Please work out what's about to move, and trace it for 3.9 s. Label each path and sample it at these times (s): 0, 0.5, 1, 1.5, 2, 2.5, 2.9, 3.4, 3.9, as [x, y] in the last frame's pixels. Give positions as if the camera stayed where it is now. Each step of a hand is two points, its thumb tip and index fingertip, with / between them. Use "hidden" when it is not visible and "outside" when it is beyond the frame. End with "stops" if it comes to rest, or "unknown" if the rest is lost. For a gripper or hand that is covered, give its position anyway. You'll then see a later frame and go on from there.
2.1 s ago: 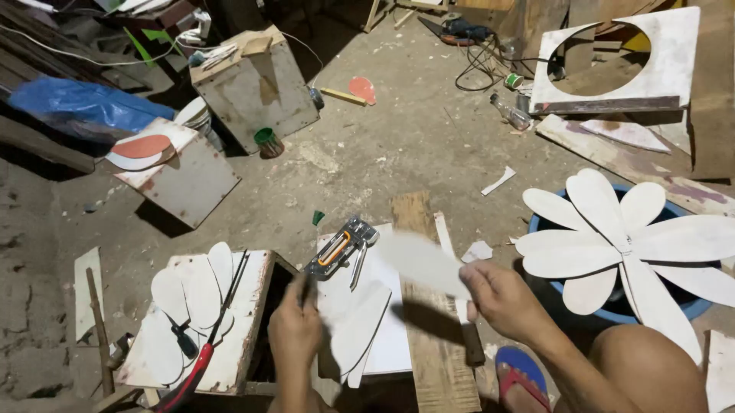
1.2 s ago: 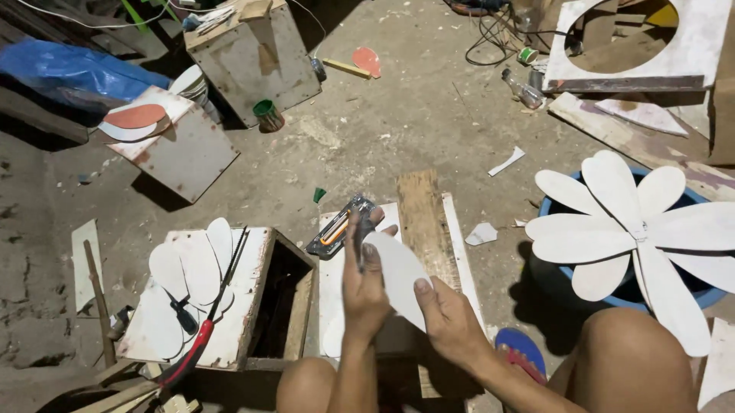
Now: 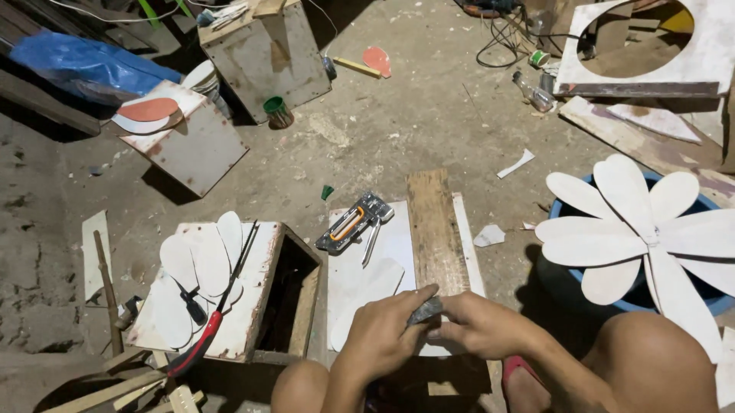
dark sandpaper piece: [424, 311] [354, 259] [428, 296] [378, 247] [337, 282] [297, 316] [308, 305] [246, 315] [201, 282]
white wooden petal: [432, 342] [452, 263] [442, 328] [432, 281] [556, 194] [474, 272] [457, 283] [473, 250] [443, 247]
left hand: [423, 324]/[435, 287] [353, 271]/[351, 233] [436, 301]/[436, 274] [367, 249]/[377, 251] [519, 393]/[540, 361] [299, 306]/[290, 305] [303, 295]/[289, 281] [235, 309]/[229, 296] [190, 264]/[185, 257]
right hand: [428, 332]/[423, 332] [467, 275]/[453, 262] [441, 323]/[451, 323] [449, 295]/[440, 290] [572, 192]/[558, 179] [482, 261]/[479, 259] [463, 285]/[465, 267] [484, 248]/[480, 238] [454, 239]/[457, 229]

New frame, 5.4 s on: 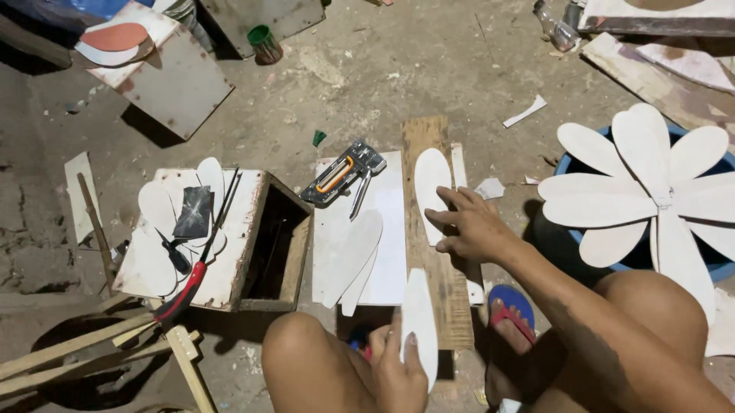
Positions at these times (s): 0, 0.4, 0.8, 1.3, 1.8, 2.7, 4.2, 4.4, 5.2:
white wooden petal: [418, 327] [428, 312] [434, 301] [436, 301] [439, 298] [438, 314] [438, 314] [438, 306] [439, 302]
left hand: [410, 339]/[396, 308] [452, 338]/[416, 303] [454, 326]/[424, 294] [459, 320]/[427, 290] [459, 316]/[432, 286] [358, 311]/[329, 304] [404, 319]/[394, 303] [463, 331]/[438, 297] [457, 321]/[435, 294]
right hand: [439, 251]/[425, 216] [436, 244]/[425, 218] [439, 238]/[426, 222] [440, 241]/[427, 228] [436, 251]/[428, 230] [432, 249]/[431, 226] [443, 238]/[428, 229] stops

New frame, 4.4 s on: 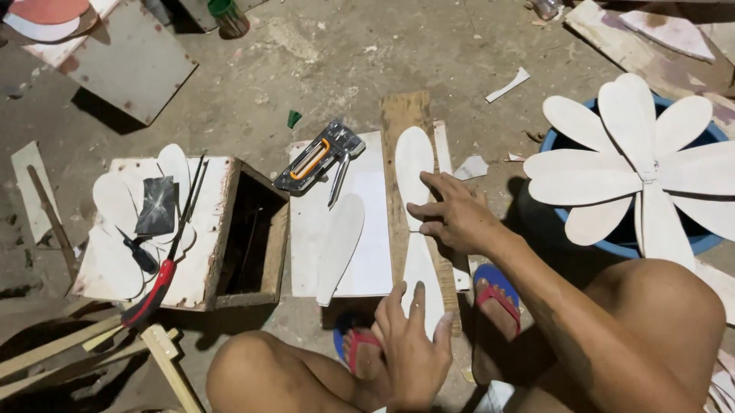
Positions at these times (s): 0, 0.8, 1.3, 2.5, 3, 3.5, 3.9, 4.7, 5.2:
white wooden petal: [423, 293] [425, 289] [428, 290] [428, 349] stops
white petal with red back: [340, 244] [340, 244] [340, 244] [353, 249] [380, 227] [368, 245] [374, 236] [384, 214] [385, 231]
left hand: [449, 317]/[422, 284] [443, 307]/[420, 281] [445, 308]/[421, 280] [345, 310]/[345, 306] [370, 300]/[370, 293] [386, 307]/[353, 284] [381, 306]/[355, 279] [387, 292]/[355, 263] [392, 306]/[365, 275]
right hand: [424, 229]/[410, 211] [425, 232]/[411, 216] [428, 244]/[412, 213] [443, 194]/[446, 181] [388, 258]/[376, 252] [378, 274]/[385, 282] [390, 263]/[393, 282] [407, 239]/[402, 248] [409, 261]/[405, 272]

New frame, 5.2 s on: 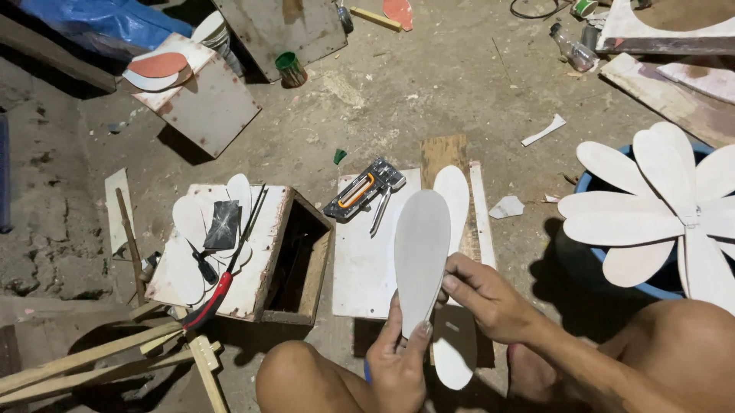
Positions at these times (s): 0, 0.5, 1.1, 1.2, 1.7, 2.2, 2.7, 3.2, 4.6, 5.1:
dark sandpaper piece: [223, 225] [223, 225] [223, 225] [223, 225] [223, 225] [226, 220] [345, 215] [338, 208] [368, 184] [252, 208]
white petal with red back: [421, 255] [390, 263] [422, 230] [414, 228] [423, 213] [423, 213] [409, 214] [410, 234] [379, 206] [470, 128]
white petal with tan back: hidden hidden [442, 259] [443, 259] [462, 216] [459, 213] [453, 218] [458, 223] [441, 185] [507, 152]
left hand: [426, 325]/[402, 295] [389, 333]/[364, 305] [436, 322]/[457, 336] [445, 315]/[456, 344] [310, 245]/[312, 243] [237, 240]/[228, 233] [374, 256]/[352, 210] [333, 225]/[349, 204] [351, 227]/[335, 195] [249, 226]/[247, 208]
right hand: [444, 280]/[439, 292] [514, 212]/[503, 237] [428, 280]/[438, 251] [434, 271]/[437, 239] [478, 237]/[485, 224] [469, 228]/[478, 224] [453, 232]/[456, 229] [476, 240]/[463, 225] [447, 214]/[441, 199] [496, 178]/[499, 178]

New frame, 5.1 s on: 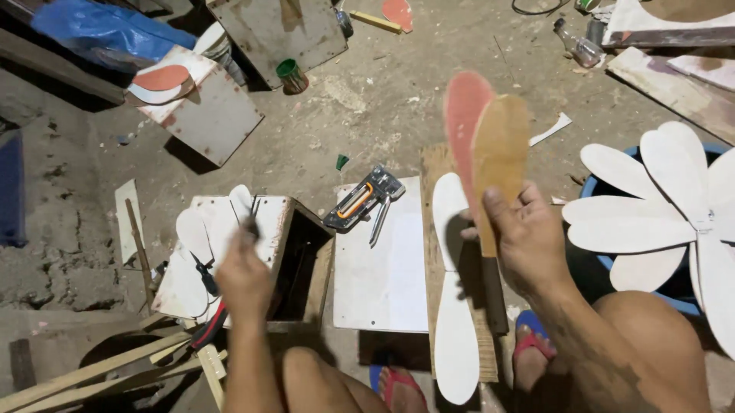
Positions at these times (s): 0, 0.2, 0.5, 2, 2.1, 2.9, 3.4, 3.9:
white petal with red back: [463, 138] [418, 156] [364, 200] [423, 249] [420, 253] [460, 217] [538, 162] [548, 157]
white petal with tan back: [498, 163] [457, 190] [377, 242] hidden hidden [374, 248] [394, 247] [396, 251]
left hand: [247, 241]/[245, 223] [300, 242]/[277, 222] [384, 248]/[359, 220] [427, 285]/[401, 246] [423, 282]/[407, 250] [343, 255]/[322, 249] [365, 275]/[342, 257] [367, 275]/[345, 259]
right hand: [488, 190]/[493, 189] [453, 228]/[456, 208] [405, 304]/[397, 288] [440, 253]/[426, 258] [435, 252]/[420, 254] [481, 215]/[472, 223] [512, 186]/[529, 172] [520, 180]/[559, 156]

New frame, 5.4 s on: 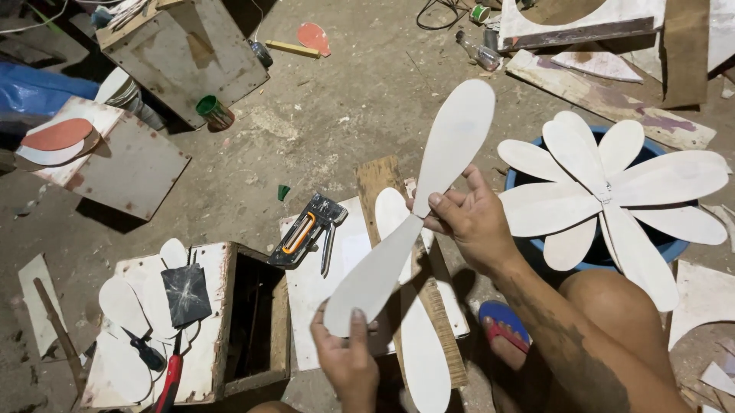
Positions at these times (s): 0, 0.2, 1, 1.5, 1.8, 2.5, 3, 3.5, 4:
white petal with red back: [455, 142] [461, 147] [481, 143] [475, 142] [478, 141] [467, 143] [458, 147] [398, 175] [379, 193]
white petal with tan back: [370, 280] [349, 275] [381, 272] [383, 273] [383, 274] [383, 277] [382, 284] [405, 323] [402, 338]
left hand: [358, 314]/[331, 305] [334, 316]/[312, 303] [365, 309]/[352, 294] [364, 312]/[350, 293] [364, 311]/[347, 294] [364, 313]/[350, 297] [367, 319]/[354, 306] [396, 321]/[395, 303] [392, 316]/[380, 289]
right hand: [431, 197]/[444, 166] [435, 198]/[449, 171] [447, 194]/[464, 173] [441, 195]/[458, 172] [444, 193]/[460, 176] [436, 199]/[449, 180] [430, 203]/[433, 199] [400, 234]/[390, 223] [389, 247]/[376, 234]

